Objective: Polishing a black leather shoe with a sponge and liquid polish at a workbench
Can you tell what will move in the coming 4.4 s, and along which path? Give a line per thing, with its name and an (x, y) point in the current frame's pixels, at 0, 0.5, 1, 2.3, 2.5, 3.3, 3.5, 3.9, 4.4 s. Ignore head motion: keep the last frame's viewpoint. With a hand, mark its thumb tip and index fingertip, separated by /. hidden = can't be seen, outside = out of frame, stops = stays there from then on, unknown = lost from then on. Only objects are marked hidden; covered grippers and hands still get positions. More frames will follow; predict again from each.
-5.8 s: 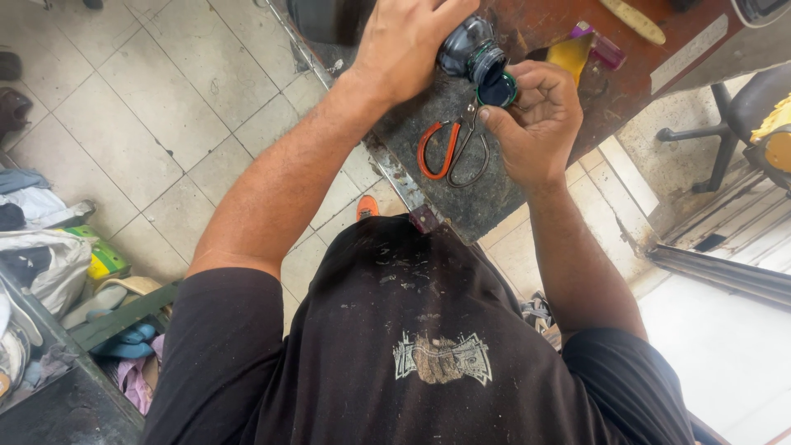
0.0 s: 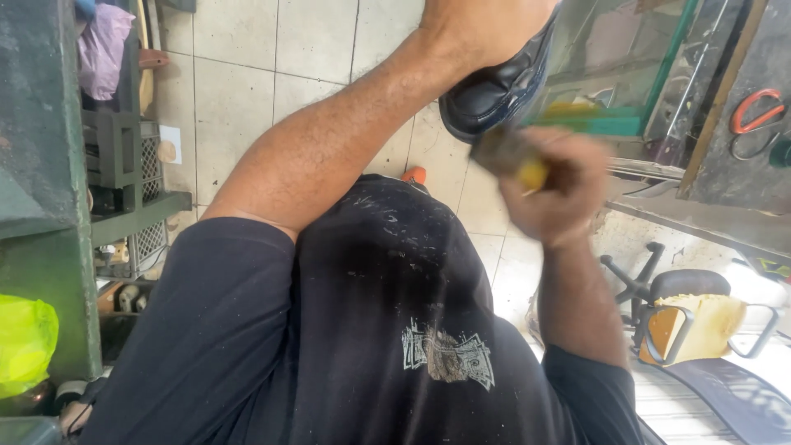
black leather shoe: hidden (576, 104) (574, 108) (560, 81) (550, 101) (612, 96) (590, 85) (629, 91) (728, 84)
yellow sponge: (513, 158) (725, 58) (629, 110) (523, 199) (648, 89) (617, 124) (611, 131) (784, 174) outside
right hand: (508, 158)/(529, 144) (701, 45)/(753, 48) (638, 119)/(668, 93) (541, 190)/(528, 178) (630, 111)/(657, 94) unknown

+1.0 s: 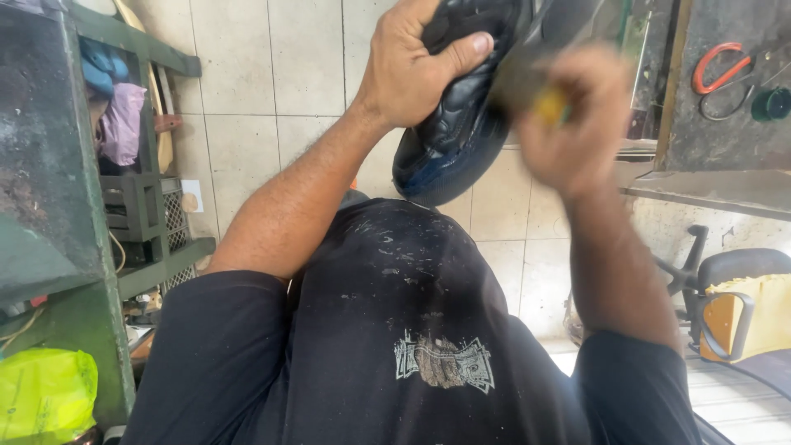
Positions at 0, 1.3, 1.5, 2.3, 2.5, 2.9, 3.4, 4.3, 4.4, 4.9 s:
black leather shoe: (482, 99) (467, 77) (473, 97) (521, 81) (506, 75) (549, 74) (658, 49) outside outside (646, 13)
yellow sponge: (534, 91) (462, 195) (549, 68) (542, 107) (541, 115) (744, 129) outside outside (732, 13) (640, 51)
left hand: (485, 44)/(456, 50) (469, 16)/(452, 18) (474, 16)/(432, 38) (506, 56)/(493, 48) (496, 60)/(489, 47) (553, 42)/(548, 14) (659, 30)/(652, 6) outside outside outside
right hand: (549, 99)/(560, 69) (478, 184)/(462, 174) (542, 93)/(555, 72) unknown

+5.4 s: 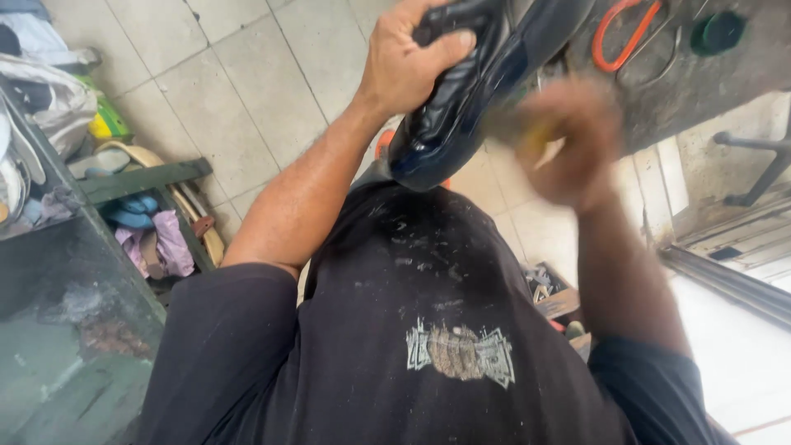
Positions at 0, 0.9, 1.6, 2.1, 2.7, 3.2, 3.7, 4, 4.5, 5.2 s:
black leather shoe: (478, 82) (490, 91) (520, 34) (483, 16) (486, 22) (479, 6) (434, 58) (443, 95) (392, 156) (253, 182)
yellow sponge: (522, 131) hidden outside outside outside (527, 47) (510, 110) (496, 150) (450, 200) (294, 160)
left hand: (467, 40)/(469, 15) (484, 68)/(480, 52) (494, 80)/(489, 33) (483, 34)/(460, 51) (490, 26)/(456, 36) (469, 8)/(444, 7) (399, 2)/(389, 5) (418, 78)/(398, 65) (355, 110)/(353, 100) (197, 106)/(212, 105)

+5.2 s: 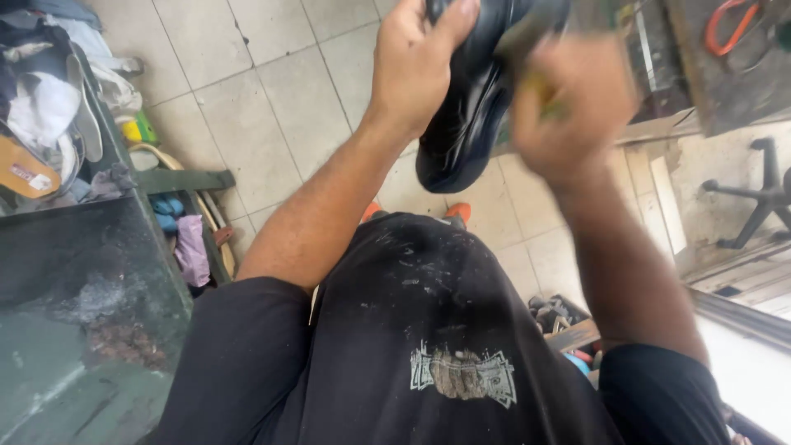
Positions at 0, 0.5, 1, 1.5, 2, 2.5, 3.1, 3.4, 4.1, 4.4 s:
black leather shoe: (473, 93) (482, 104) (491, 116) (512, 124) (525, 110) (520, 96) (513, 74) (540, 93) (484, 184) (464, 187)
yellow sponge: (529, 68) (457, 154) (642, 67) (587, 113) (534, 202) (610, 131) (576, 144) (552, 158) (515, 183) (539, 203)
right hand: (541, 85)/(536, 99) (474, 155)/(455, 164) (591, 106)/(577, 115) (578, 129)/(582, 129) (563, 183)/(557, 188) (600, 153)/(606, 160) (575, 152)/(588, 142) (567, 155)/(566, 149) (514, 189)/(515, 181) (535, 212)/(534, 201)

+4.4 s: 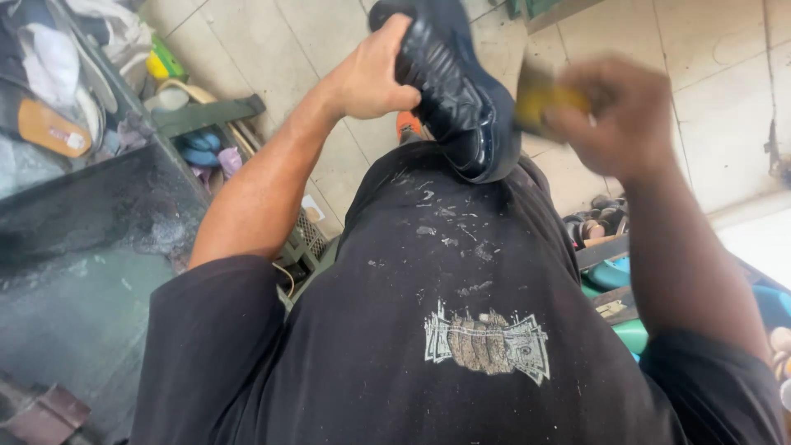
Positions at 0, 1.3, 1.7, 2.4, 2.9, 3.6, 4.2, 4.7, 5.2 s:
black leather shoe: (452, 89) (433, 51) outside (410, 14) outside outside outside outside outside
yellow sponge: (548, 100) outside outside (587, 37) outside outside outside outside outside
left hand: (412, 95)/(413, 48) (405, 117)/(416, 66) (444, 86)/(443, 17) (416, 97)/(388, 53) outside outside outside outside outside
right hand: (541, 113)/(541, 97) outside outside (585, 48)/(587, 39) outside outside outside outside outside

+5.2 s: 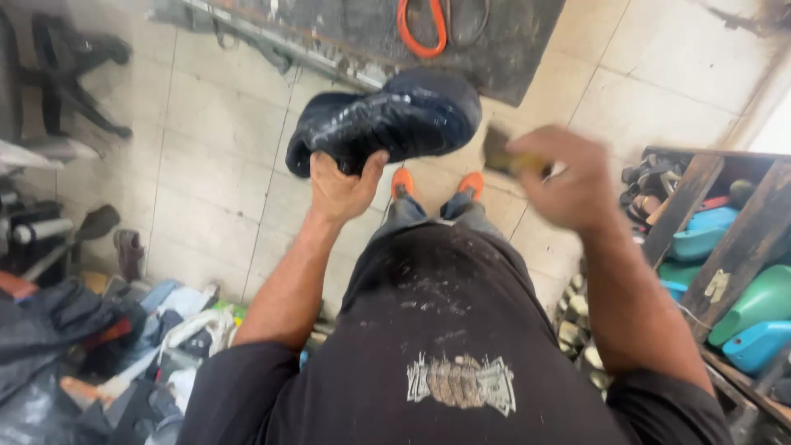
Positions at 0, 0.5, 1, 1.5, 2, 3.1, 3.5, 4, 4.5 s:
black leather shoe: (386, 122) (382, 124) (362, 120) (368, 111) (365, 111) (368, 116) (366, 113) (352, 101) (337, 120)
yellow sponge: (512, 155) (505, 80) (420, 117) (494, 110) (471, 143) (475, 3) outside (408, 170) (400, 54)
left hand: (382, 151)/(364, 128) (378, 151)/(363, 138) (384, 154)/(359, 149) (383, 147)/(362, 124) (376, 141)/(365, 120) (345, 161)/(343, 138) (352, 159)/(343, 134) (335, 158)/(337, 129) (347, 173)/(360, 146)
right hand: (526, 159)/(510, 149) (502, 94)/(509, 60) (423, 110)/(435, 129) (486, 110)/(481, 101) (492, 140)/(471, 148) (479, 27)/outside (450, 16)/outside (413, 166)/(403, 184) (415, 70)/(401, 50)

